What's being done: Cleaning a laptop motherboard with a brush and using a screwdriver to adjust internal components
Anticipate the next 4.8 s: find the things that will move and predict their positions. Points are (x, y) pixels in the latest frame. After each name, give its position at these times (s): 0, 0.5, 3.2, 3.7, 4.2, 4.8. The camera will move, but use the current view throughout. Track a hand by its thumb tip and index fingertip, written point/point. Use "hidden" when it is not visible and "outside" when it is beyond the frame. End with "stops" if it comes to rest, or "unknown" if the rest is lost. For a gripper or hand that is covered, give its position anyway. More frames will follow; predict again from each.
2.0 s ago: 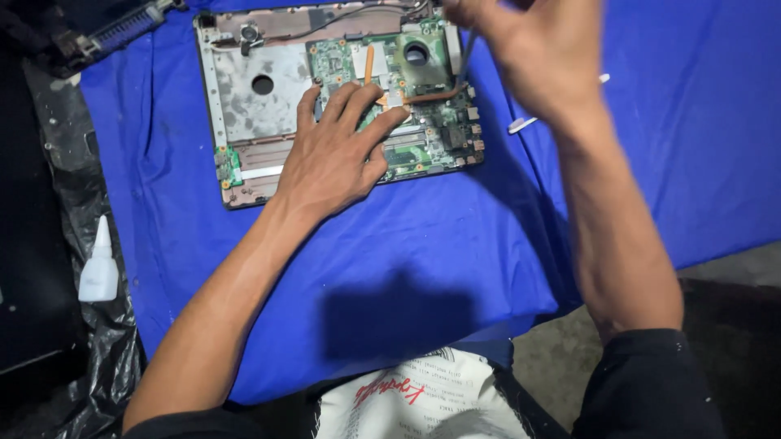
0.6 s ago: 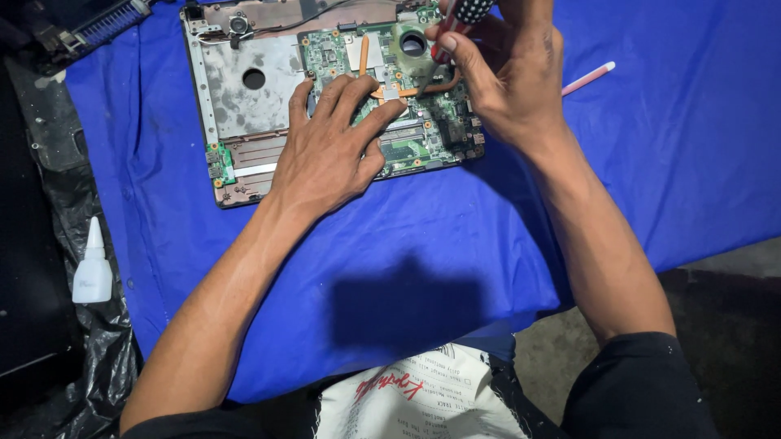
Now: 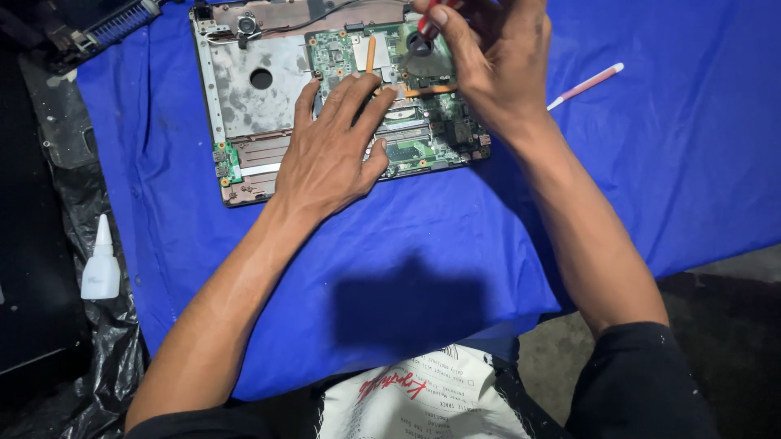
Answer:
screwdriver with stars-and-stripes handle: (430, 21) (416, 24) hidden hidden outside outside
left hand: (379, 143)/(394, 90) (380, 141)/(386, 87) (380, 141)/(386, 87) (379, 141)/(386, 88) (380, 142)/(385, 88) (334, 115)/(354, 90)
right hand: (433, 6)/outside (417, 5)/outside unknown

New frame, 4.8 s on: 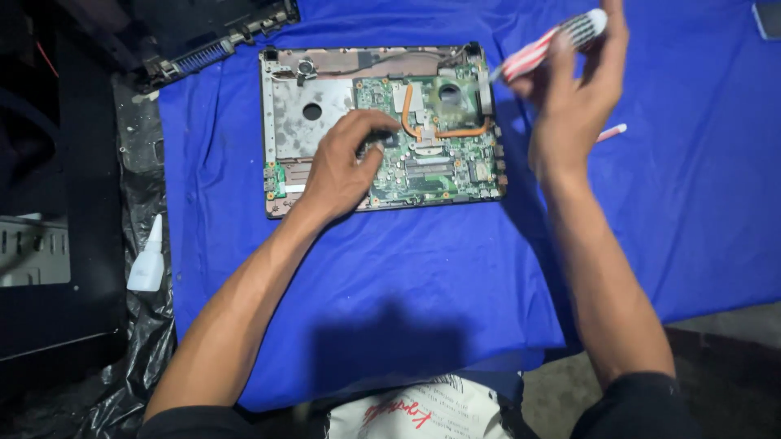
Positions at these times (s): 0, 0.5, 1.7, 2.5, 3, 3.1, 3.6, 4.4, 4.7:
screwdriver with stars-and-stripes handle: (537, 52) (466, 94) (445, 84) (344, 105) (632, 75) (624, 129) (513, 67) (496, 62) (462, 82)
left hand: (375, 148)/(396, 129) (380, 160)/(405, 147) (379, 159)/(405, 147) (385, 159)/(399, 148) (382, 158)/(407, 147) stops
right hand: (564, 32)/outside (472, 80)/(519, 21) (458, 62)/(460, 19) (395, 101)/(381, 86) (648, 65)/(540, 30) (628, 87)/(588, 22) (513, 105)/(515, 24) (456, 87)/(575, 6) (434, 107)/(524, 14)

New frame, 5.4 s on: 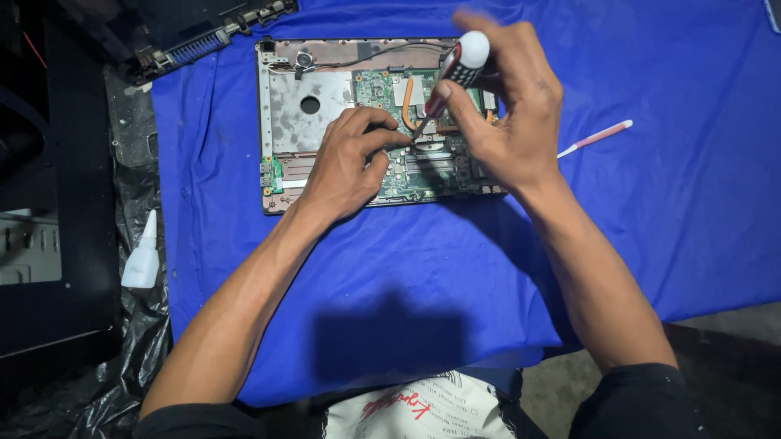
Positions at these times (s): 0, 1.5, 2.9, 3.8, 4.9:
screwdriver with stars-and-stripes handle: (448, 85) (442, 78) (446, 76) (453, 80) (529, 85)
left hand: (378, 155)/(409, 139) (376, 156)/(408, 145) (376, 154)/(410, 143) (377, 154)/(410, 143) (405, 147)/(407, 136)
right hand: (441, 78)/(466, 22) (441, 52)/(445, 11) (466, 58)/(466, 6) (458, 67)/(469, 13) (537, 104)/(534, 66)

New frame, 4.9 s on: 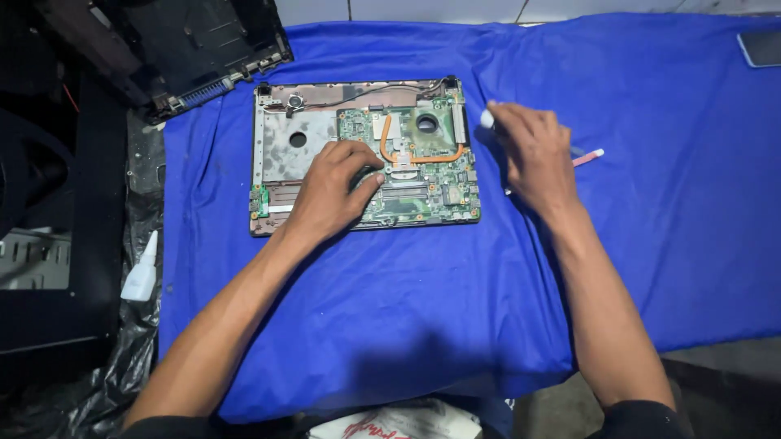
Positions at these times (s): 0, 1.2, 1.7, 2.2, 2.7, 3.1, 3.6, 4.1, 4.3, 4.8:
screwdriver with stars-and-stripes handle: (491, 123) (419, 85) (403, 89) (401, 91) (397, 90) (402, 91) (400, 91) (406, 95) (410, 94) (431, 112)
left hand: (378, 179)/(380, 169) (382, 152)/(375, 150) stops
right hand: (500, 140)/(492, 107) (420, 81)/(442, 25) (403, 80)/(424, 26) (403, 76)/(419, 34) (412, 65)/(408, 36) (417, 66)/(412, 35) (422, 70)/(405, 35) (412, 82)/(411, 29) (408, 91)/(423, 22) (417, 106)/(445, 44)

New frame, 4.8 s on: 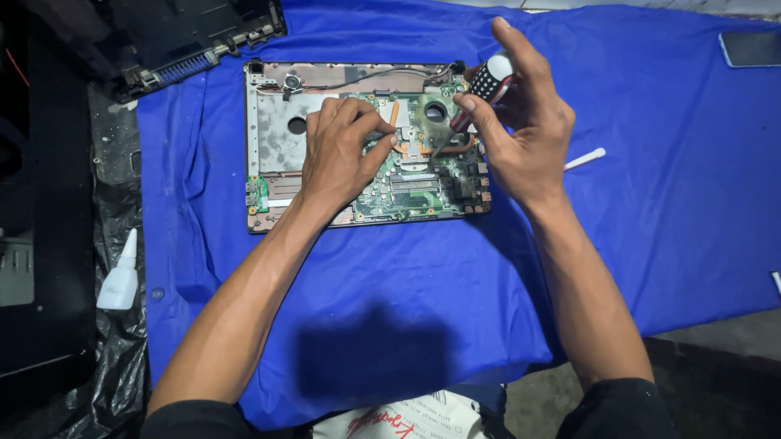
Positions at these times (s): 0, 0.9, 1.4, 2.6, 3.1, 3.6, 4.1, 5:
screwdriver with stars-and-stripes handle: (473, 101) (473, 107) (472, 106) (455, 106) (429, 116) (428, 119) (422, 114) (423, 113)
right hand: (456, 93)/(499, 27) (458, 100)/(496, 40) (481, 88)/(490, 52) (451, 87)/(478, 47) (424, 99)/(445, 58) (418, 104)/(438, 64) (433, 99)/(438, 53) (420, 99)/(434, 58)

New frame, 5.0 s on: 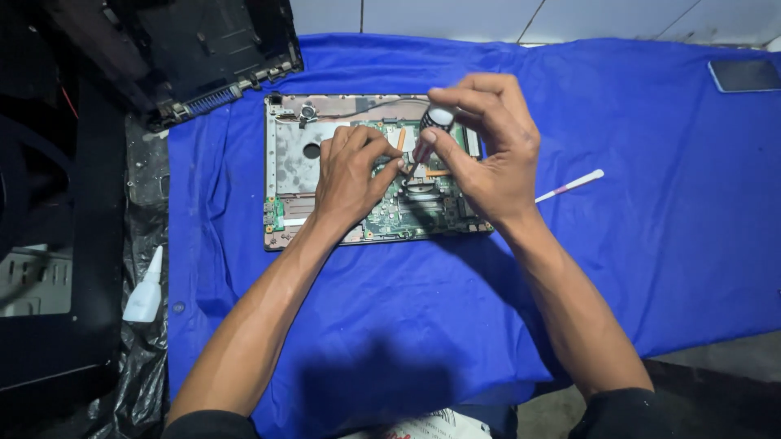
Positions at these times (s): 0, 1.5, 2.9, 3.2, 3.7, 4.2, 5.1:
screwdriver with stars-and-stripes handle: (427, 140) (434, 135) (432, 138) (449, 116) (448, 114) (507, 86) (569, 158)
left hand: (400, 164)/(395, 160) (400, 164)/(394, 160) (400, 164)/(394, 160) (401, 164)/(395, 161) (401, 165)/(395, 161) (396, 172)/(411, 156) (403, 170)/(404, 168)
right hand: (425, 128)/(436, 93) (428, 130)/(450, 81) (426, 133)/(444, 100) (451, 105)/(471, 72) (446, 105)/(465, 73) (494, 100)/(515, 52) (515, 158)/(495, 132)

